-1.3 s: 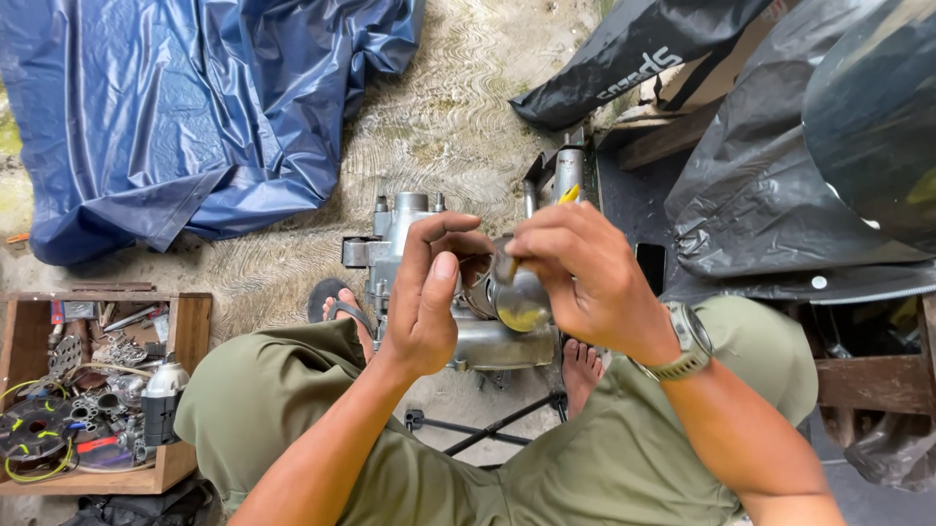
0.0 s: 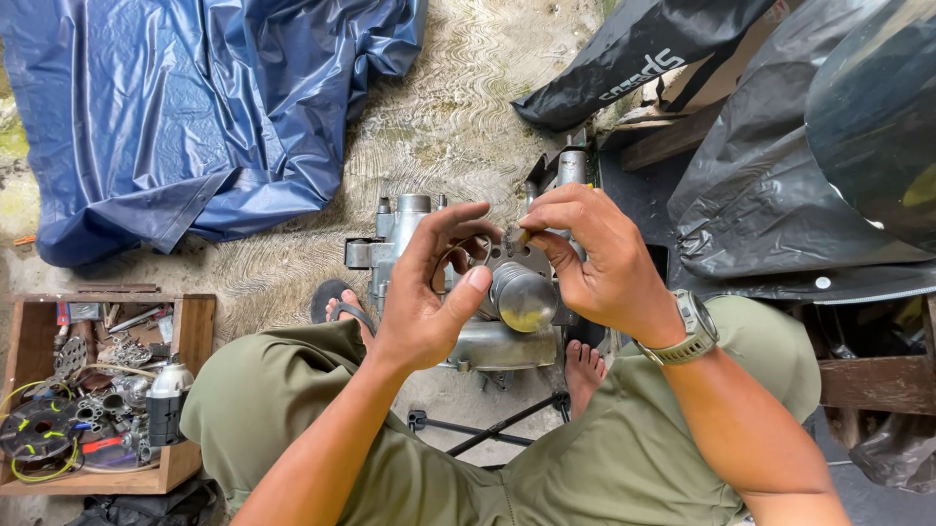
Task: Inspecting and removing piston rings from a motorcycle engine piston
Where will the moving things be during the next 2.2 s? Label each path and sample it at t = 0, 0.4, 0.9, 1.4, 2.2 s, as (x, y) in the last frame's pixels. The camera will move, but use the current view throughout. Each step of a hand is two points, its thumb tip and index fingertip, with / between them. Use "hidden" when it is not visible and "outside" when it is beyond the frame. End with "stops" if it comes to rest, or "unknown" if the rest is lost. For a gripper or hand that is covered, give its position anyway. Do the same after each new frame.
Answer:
left hand: (486, 272)/(480, 202) (483, 277)/(470, 208) (484, 289)/(476, 214) (486, 284)/(473, 214) (489, 276)/(491, 272)
right hand: (535, 231)/(523, 223) (518, 255)/(510, 249) (525, 245)/(516, 241) (530, 237)/(516, 234) (543, 227)/(530, 220)

